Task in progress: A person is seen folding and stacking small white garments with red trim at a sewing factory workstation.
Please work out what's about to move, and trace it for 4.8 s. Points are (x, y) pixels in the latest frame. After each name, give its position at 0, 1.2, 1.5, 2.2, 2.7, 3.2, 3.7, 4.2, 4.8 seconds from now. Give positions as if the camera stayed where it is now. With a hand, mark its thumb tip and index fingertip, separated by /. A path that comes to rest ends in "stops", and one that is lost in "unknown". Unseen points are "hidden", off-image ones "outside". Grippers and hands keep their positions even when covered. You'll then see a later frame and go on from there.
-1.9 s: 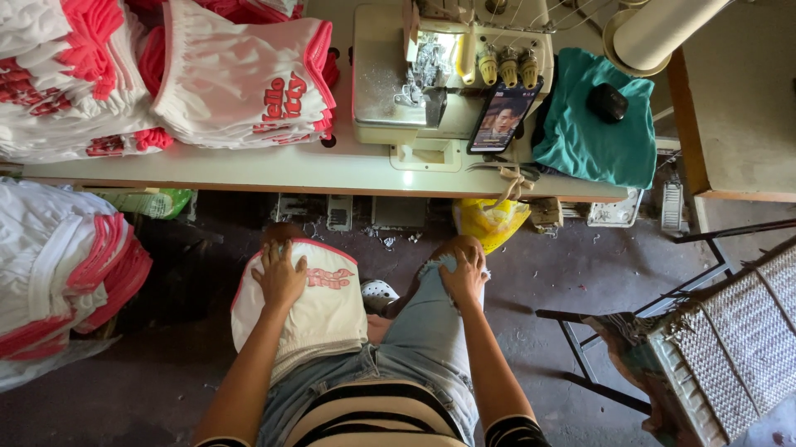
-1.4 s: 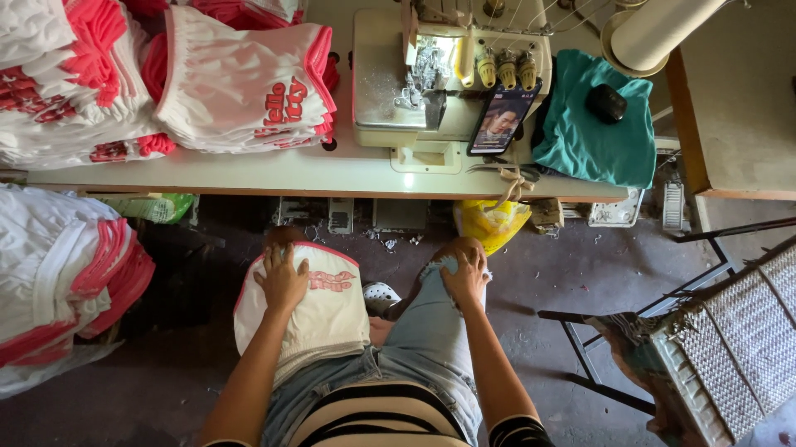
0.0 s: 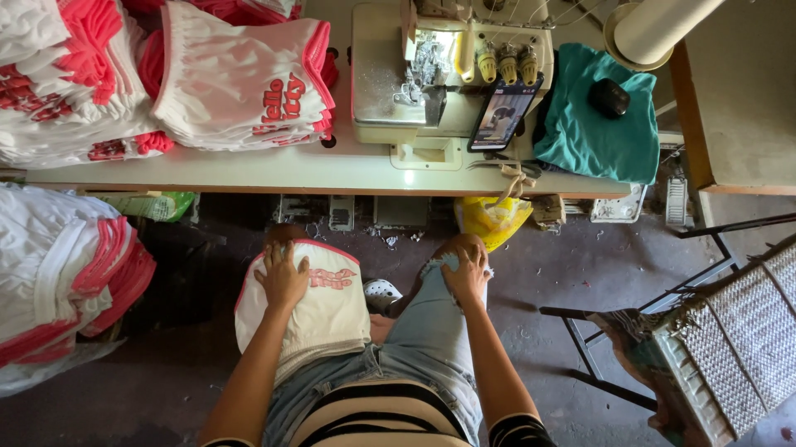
small bunch of white shorts with red trim: (44, 266) (44, 266) (44, 266) (7, 255) (85, 300) (284, 304) stops
left hand: (307, 259)/(292, 243) (254, 264)/(253, 255) (83, 274)/(57, 259) outside (5, 293)/(12, 257) (299, 370)/(307, 323) (92, 296)/(62, 258) (57, 275)/(48, 257) outside
right hand: (443, 264)/(458, 246) (441, 269)/(456, 247) (442, 263)/(459, 243) (440, 266)/(458, 245) (438, 268)/(452, 246) (435, 266)/(446, 246) (431, 263)/(448, 246) stops

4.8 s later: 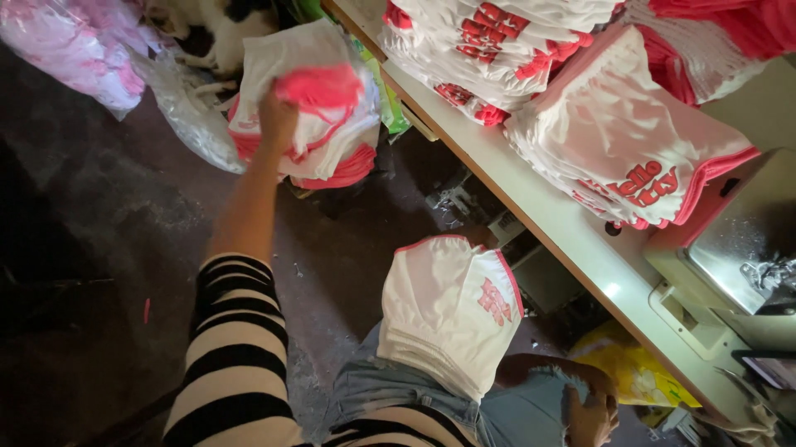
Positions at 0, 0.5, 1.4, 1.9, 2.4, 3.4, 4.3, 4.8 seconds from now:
thick stack of white shorts with red trim: (307, 99) (331, 113) (485, 356) (470, 362) stops
white Hello Kitty shorts with red trim: hidden hidden (573, 426) outside outside outside hidden outside
left hand: (290, 100)/(284, 77) (300, 93)/(306, 57) (451, 371)/(461, 346) (446, 362)/(439, 356) (547, 344)/(555, 341) (616, 406)/(599, 387) outside outside
right hand: (573, 385)/(602, 384) (539, 350)/(548, 334) (454, 404)/(456, 385) (473, 387)/(472, 382) (567, 386)/(576, 364) outside outside outside

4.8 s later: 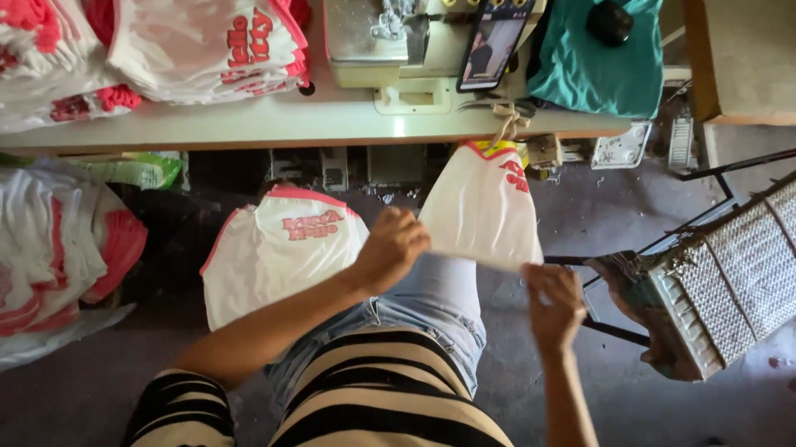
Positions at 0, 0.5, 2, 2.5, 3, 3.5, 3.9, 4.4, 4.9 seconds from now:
white Hello Kitty shorts with red trim: (483, 209) (451, 264) (451, 264) (451, 264) (451, 264) (451, 264) (451, 264) hidden hidden
white Hello Kitty shorts with red trim: (286, 252) (286, 252) (364, 310) (447, 135) (469, 225) (537, 272) (535, 191) (504, 229) (504, 229)
white Hello Kitty shorts with red trim: hidden hidden hidden (306, 265) (306, 265) (306, 265) (306, 265) (306, 265) (311, 246)
left hand: (426, 245)/(424, 248) (335, 293)/(328, 285) (333, 207)/(328, 210) (358, 214)/(340, 218) (443, 228)/(400, 229) (447, 217)/(440, 209) (455, 239)/(443, 232) (392, 289)/(391, 281) (297, 314)/(293, 300)
right hand: (525, 273)/(525, 270) (445, 265)/(429, 251) (462, 257)/(453, 241) (472, 226)/(486, 199) (521, 204)/(502, 213) (577, 259)/(580, 249) (557, 258)/(563, 261) (488, 296)/(472, 280) (306, 302)/(310, 295)

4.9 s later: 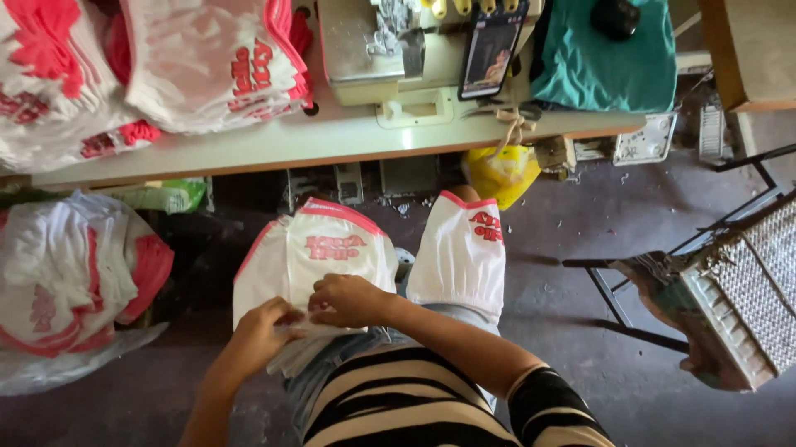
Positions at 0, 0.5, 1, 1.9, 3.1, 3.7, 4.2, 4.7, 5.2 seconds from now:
white Hello Kitty shorts with red trim: (315, 264) (304, 266) (374, 332) (422, 278) (487, 291) (506, 337) (492, 283) (543, 250) (470, 246)
left hand: (305, 333)/(300, 319) (266, 266)/(254, 244) (298, 223)/(315, 231) (406, 256)/(387, 250) (419, 348)/(429, 352) (435, 289)/(422, 285) (410, 282)/(400, 278) (475, 227)/(476, 211) (411, 310)/(413, 304)
right hand: (312, 321)/(317, 313) (323, 255)/(320, 242) (418, 276)/(414, 254) (456, 272)/(436, 240) (557, 288)/(559, 280) (612, 316)/(611, 292) (581, 333)/(588, 316) (593, 251)/(610, 245) (504, 324)/(492, 310)

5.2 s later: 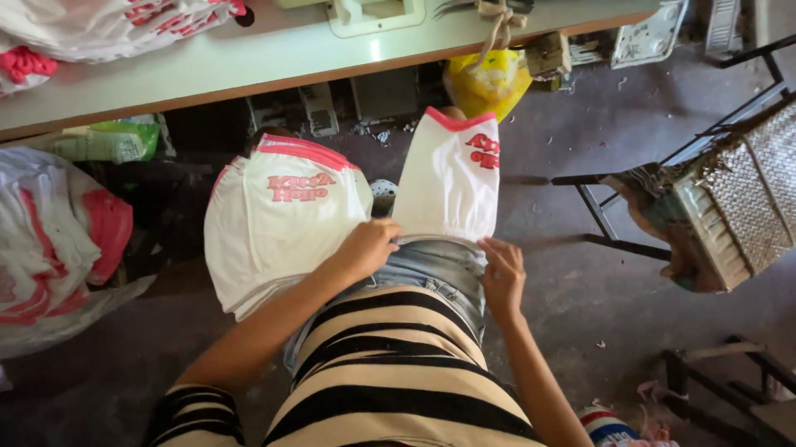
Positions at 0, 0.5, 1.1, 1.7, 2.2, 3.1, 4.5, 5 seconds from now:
white Hello Kitty shorts with red trim: (450, 180) (434, 213) (434, 213) (434, 213) (434, 213) (434, 213) hidden hidden
white Hello Kitty shorts with red trim: (289, 217) (289, 217) (261, 212) (309, 250) (372, 46) (409, 208) (451, 171) (451, 178)
left hand: (395, 248)/(397, 242) (276, 296)/(266, 281) (258, 253)/(250, 236) (241, 185)/(305, 173) (296, 193)/(279, 189) (372, 230)/(344, 231) (395, 238)/(398, 236) (292, 287)/(277, 269)
right hand: (493, 255)/(480, 241) (342, 237)/(327, 232) (268, 244)/(266, 236) (372, 197)/(365, 175) (421, 133)/(430, 51) (523, 161)/(504, 191) (505, 253)/(487, 236) (364, 218)/(344, 215)

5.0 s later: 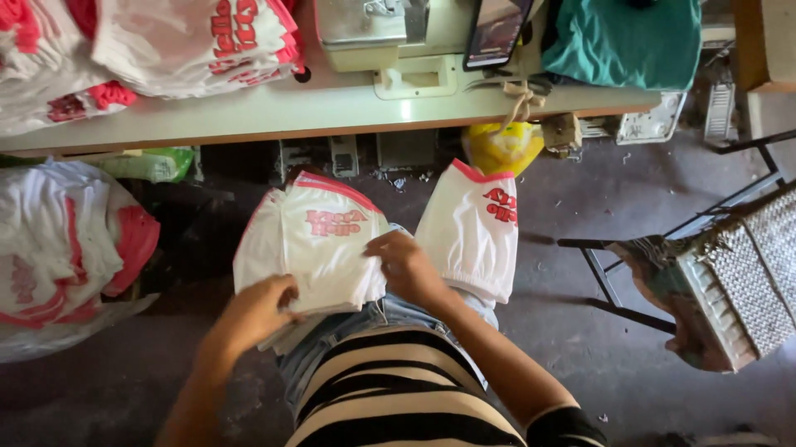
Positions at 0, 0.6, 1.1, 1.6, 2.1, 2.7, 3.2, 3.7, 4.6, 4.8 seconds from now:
white Hello Kitty shorts with red trim: (311, 243) (311, 243) (311, 243) (311, 243) (311, 243) (311, 243) (308, 243) (318, 198) (423, 62) (371, 289)
left hand: (307, 319)/(295, 299) (361, 275)/(357, 262) (408, 266)/(407, 267) (414, 263)/(415, 261) (437, 255)/(437, 254) (291, 329)/(284, 313) (275, 288)/(263, 296) (255, 214)/(276, 186) (289, 182)/(273, 190) (331, 239)/(289, 262)
right hand: (385, 259)/(367, 255) (476, 243)/(469, 232) (444, 269)/(442, 257) (455, 252)/(453, 248) (446, 269)/(451, 251) (385, 278)/(369, 267) (297, 281)/(302, 278) (346, 212)/(349, 206) (460, 222)/(457, 183) (439, 261)/(421, 202)

